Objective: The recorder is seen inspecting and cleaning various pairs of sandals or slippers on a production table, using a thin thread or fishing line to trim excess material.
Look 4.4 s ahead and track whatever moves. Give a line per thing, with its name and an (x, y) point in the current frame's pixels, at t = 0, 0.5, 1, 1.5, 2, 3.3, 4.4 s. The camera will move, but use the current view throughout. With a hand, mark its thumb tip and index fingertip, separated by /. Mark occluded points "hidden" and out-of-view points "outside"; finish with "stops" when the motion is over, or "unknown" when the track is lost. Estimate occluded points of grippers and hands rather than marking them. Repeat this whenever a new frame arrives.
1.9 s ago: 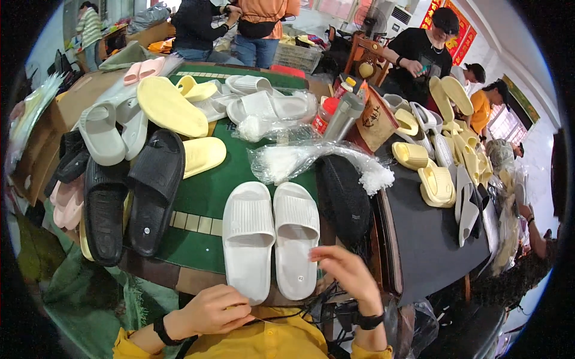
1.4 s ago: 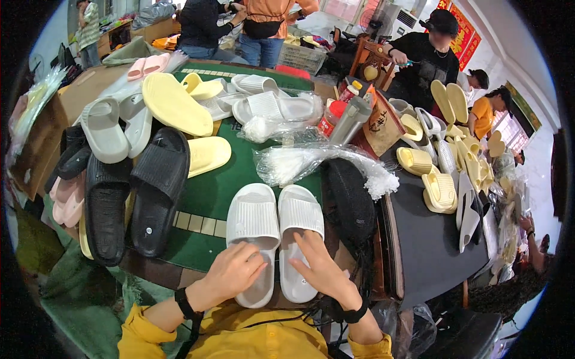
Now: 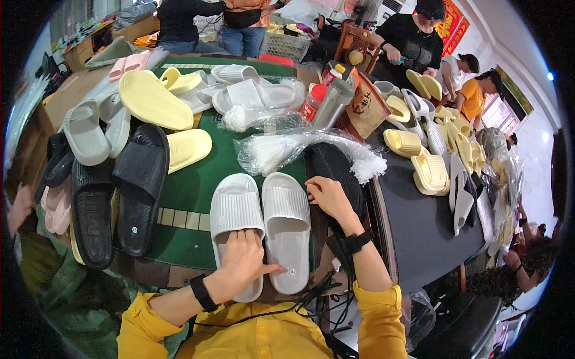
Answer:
thin clear plastic tie: hidden hidden hidden (278, 231) hidden hidden (254, 179)
left hand: (278, 265)/(249, 243) (275, 251)/(251, 243) (281, 263)/(252, 244) (278, 250)/(253, 243) (274, 235)/(255, 231) (276, 237)/(257, 236) (251, 186)/(252, 185)
right hand: (310, 185)/(307, 184) (302, 182)/(304, 187) (310, 208)/(308, 203) (297, 242)/(296, 238) (305, 218)/(306, 214) (256, 187)/(255, 183) (263, 178)/(260, 172)

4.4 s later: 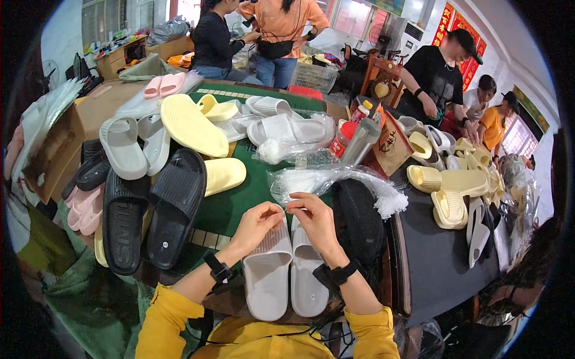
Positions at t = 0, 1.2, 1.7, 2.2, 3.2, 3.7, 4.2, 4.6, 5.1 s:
light grey ribbed slipper: (268, 260) (268, 261) (267, 261) (271, 261) (213, 191) (116, 124) (132, 127) stops
light grey ribbed slipper: (310, 265) (309, 264) (308, 263) (307, 264) (303, 207) (153, 121) (180, 129) stops
yellow ribbed slipper: (449, 210) (449, 210) (449, 210) (449, 210) (449, 210) (449, 210) (441, 211) (323, 268) (240, 268)
yellow ribbed slipper: hidden hidden hidden hidden hidden hidden (458, 210) (385, 230) (293, 247)
left hand: (281, 216)/(282, 215) (282, 220)/(284, 220) (274, 218)/(277, 220) (273, 219)/(275, 216) (273, 261)/(262, 235) (135, 124)/(135, 116) (174, 189)/(181, 182) (264, 276)/(268, 246) (250, 273)/(234, 238)
right hand: (293, 209)/(291, 203) (287, 221)/(290, 216) (281, 220)/(282, 216) (281, 213)/(283, 212) (335, 211)/(345, 176) (476, 201)/(474, 196) (445, 212)/(453, 206) (346, 282)/(363, 270) (276, 262)/(283, 250)

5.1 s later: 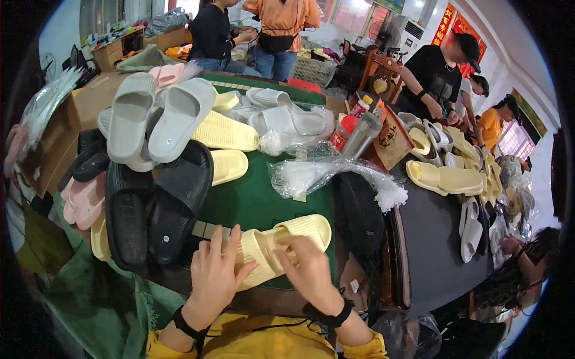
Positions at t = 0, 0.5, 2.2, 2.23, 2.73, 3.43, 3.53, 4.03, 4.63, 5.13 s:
yellow ribbed slipper: (243, 260) (245, 257) (261, 239) (261, 238) (260, 238) (265, 247) stops
yellow ribbed slipper: (295, 239) (306, 245) stops
thin clear plastic tie: hidden hidden (401, 187) (400, 189) (425, 190) (389, 284) (365, 311) (302, 318) (288, 303) (295, 250)
left hand: (252, 265)/(236, 229) (258, 254)/(242, 215) (294, 313)/(301, 278) (294, 313)/(303, 279) (290, 312)/(307, 282) (338, 321)/(348, 295) (344, 324)/(354, 306) (282, 317)/(280, 314) (277, 314)/(274, 313) (272, 265)/(271, 259)
right hand: (278, 254)/(285, 242) (298, 250)/(315, 226) (407, 189)/(405, 183) (405, 189)/(404, 184) (451, 192)/(447, 192) (413, 294)/(415, 288) (403, 299)/(404, 294) (389, 265)/(394, 250) (302, 300)/(300, 292) (315, 260)/(312, 249)

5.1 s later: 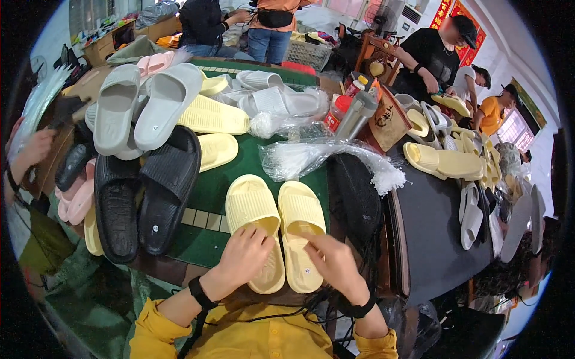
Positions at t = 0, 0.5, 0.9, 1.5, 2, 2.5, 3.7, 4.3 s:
yellow ribbed slipper: (254, 232) (255, 230) (254, 229) (254, 236) (255, 239) stops
yellow ribbed slipper: (302, 234) (302, 236) (303, 238) (304, 245) stops
thin clear plastic tie: (287, 236) hidden hidden hidden hidden (276, 192) stops
left hand: (264, 252)/(264, 246) (269, 246)/(266, 239) (280, 246)/(273, 229) (278, 254)/(273, 239) (257, 211)/(257, 194) (271, 189)/(271, 187) (271, 193)/(269, 192) (271, 194)/(270, 193)
right hand: (308, 246)/(305, 235) (316, 190)/(315, 187) (293, 193)/(292, 189) (257, 195)/(253, 190) (277, 188)/(276, 184) (281, 188)/(283, 182) (279, 194)/(280, 191) (277, 197)/(278, 194)

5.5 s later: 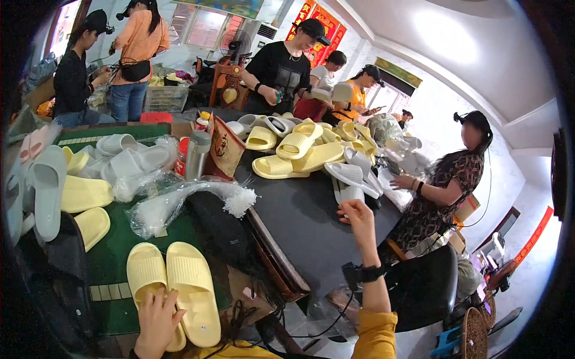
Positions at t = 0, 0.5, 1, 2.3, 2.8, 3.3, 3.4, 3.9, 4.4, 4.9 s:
yellow ribbed slipper: (151, 289) (138, 285) (137, 281) hidden hidden hidden hidden hidden hidden hidden
yellow ribbed slipper: (193, 292) (177, 299) (177, 304) hidden (21, 213) stops
pale grey ribbed slipper: (351, 197) (352, 203) (364, 208) (331, 236) (271, 251) (140, 296) (143, 302) (147, 316) (159, 337) (174, 337)
pale grey ribbed slipper: (341, 187) (341, 187) (348, 189) (284, 207) (216, 182) (149, 240) (149, 240) (164, 246) (184, 277) (193, 280)
left hand: (184, 317)/(173, 296) (158, 317)/(153, 301) (154, 324)/(147, 310) unknown
right hand: (345, 205)/(342, 204) (351, 210)/(363, 204) (374, 213)/(374, 208) (352, 240)/(346, 230) (292, 267)/(294, 242) (187, 336)/(179, 330) (182, 283)/(176, 282) (179, 235)/(153, 214) (198, 273)/(176, 243) (212, 273)/(194, 250)

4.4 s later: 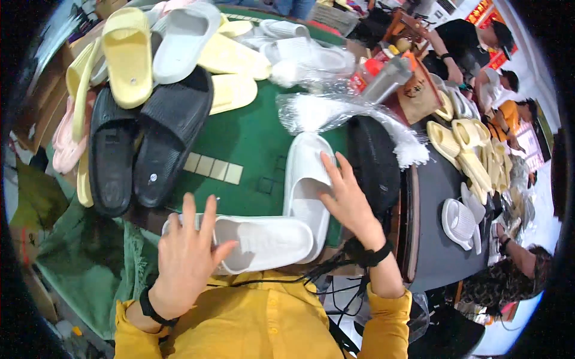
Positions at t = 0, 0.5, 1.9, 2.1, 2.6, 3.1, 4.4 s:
pale grey ribbed slipper: (241, 242) (259, 252) (261, 188) (261, 190) (260, 190) (265, 198) (265, 198)
pale grey ribbed slipper: (309, 193) (314, 200) (310, 205) (312, 205) stops
thin clear plastic tie: hidden hidden (422, 158) (434, 156) (420, 206) (357, 318) (277, 244)
left hand: (223, 247)/(209, 200) (235, 239)/(240, 220) (278, 263)/(284, 237) (279, 263)/(285, 238) (278, 263)/(285, 238) (333, 307)/(360, 282) (238, 261)/(247, 254)
right hand: (325, 196)/(326, 155) (338, 204)/(338, 172) (425, 161)/(427, 163) (449, 157)/(442, 158) (522, 297)/(509, 294) (426, 355)/(382, 350) (312, 233)/(306, 222)

